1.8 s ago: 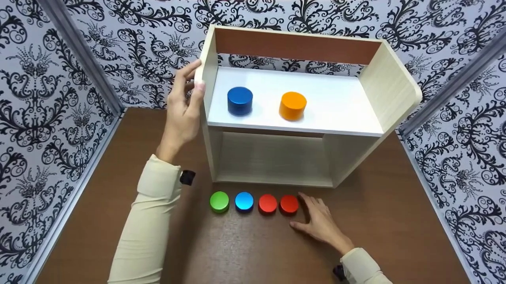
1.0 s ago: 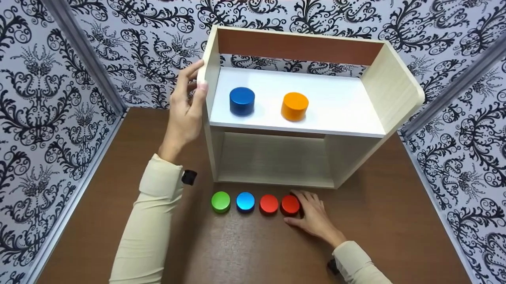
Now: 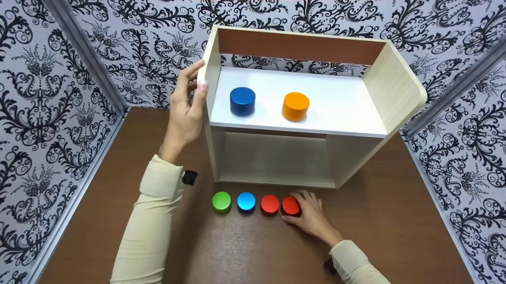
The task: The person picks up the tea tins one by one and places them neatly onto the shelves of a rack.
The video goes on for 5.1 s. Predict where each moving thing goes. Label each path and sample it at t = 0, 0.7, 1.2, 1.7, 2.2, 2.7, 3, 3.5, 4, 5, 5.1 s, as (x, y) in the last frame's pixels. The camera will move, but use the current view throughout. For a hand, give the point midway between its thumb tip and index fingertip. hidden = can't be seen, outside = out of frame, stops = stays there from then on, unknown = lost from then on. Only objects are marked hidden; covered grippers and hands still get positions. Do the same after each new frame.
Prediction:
red round tea tin: (291, 206) (295, 203) (299, 199) (303, 194) (314, 182) (329, 160) (337, 144) (340, 120) (338, 110) stops
right hand: (286, 208) (289, 207) (292, 203) (296, 199) (307, 187) (320, 166) (327, 151) (329, 126) (328, 116) stops

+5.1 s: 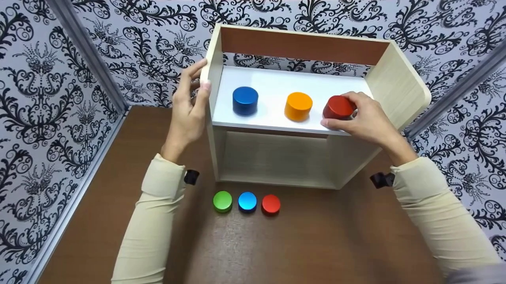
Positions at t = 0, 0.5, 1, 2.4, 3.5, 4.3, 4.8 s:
right hand: (330, 115) (331, 114) (334, 113) (340, 146) (296, 193) (275, 206) (272, 207)

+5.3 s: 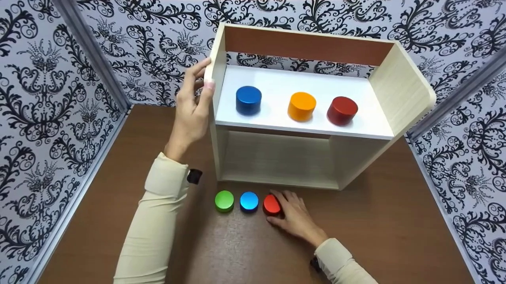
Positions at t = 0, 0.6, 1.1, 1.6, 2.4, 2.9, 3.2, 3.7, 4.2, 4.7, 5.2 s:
red round tea tin: (272, 204) (272, 205) (273, 195) (264, 175) (256, 166) stops
right hand: (271, 206) (270, 206) (270, 197) (261, 177) (254, 169) (254, 169) (255, 168) (261, 170) (272, 182) (270, 205) (263, 210)

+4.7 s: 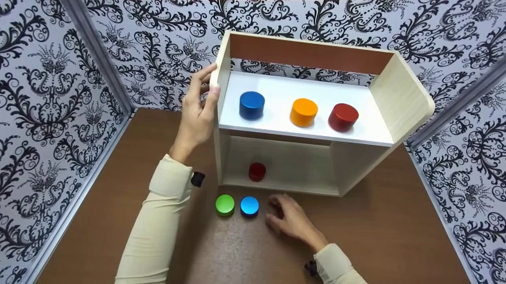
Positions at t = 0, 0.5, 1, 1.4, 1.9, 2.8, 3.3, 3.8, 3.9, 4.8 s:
blue round tea tin: (249, 207) (249, 207) (249, 207) (249, 207) (249, 206) (266, 199) (283, 181) (285, 175) stops
right hand: (270, 210) (264, 215) (255, 211) (249, 209) (247, 209) (262, 202) (281, 184) (283, 179) stops

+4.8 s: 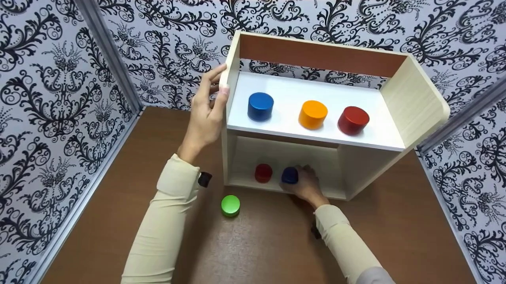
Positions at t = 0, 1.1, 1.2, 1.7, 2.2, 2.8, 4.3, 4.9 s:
right hand: (288, 179) (294, 182) (297, 184) (294, 194) (271, 210) (246, 213) (229, 209) (230, 210)

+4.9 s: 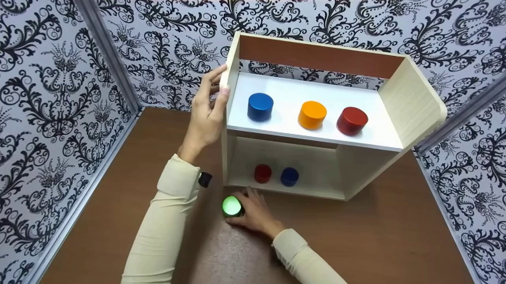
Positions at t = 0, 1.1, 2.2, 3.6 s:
green round tea tin: (232, 207) (277, 210) (319, 185) (315, 180)
right hand: (230, 211) (274, 214) (318, 188) (316, 182)

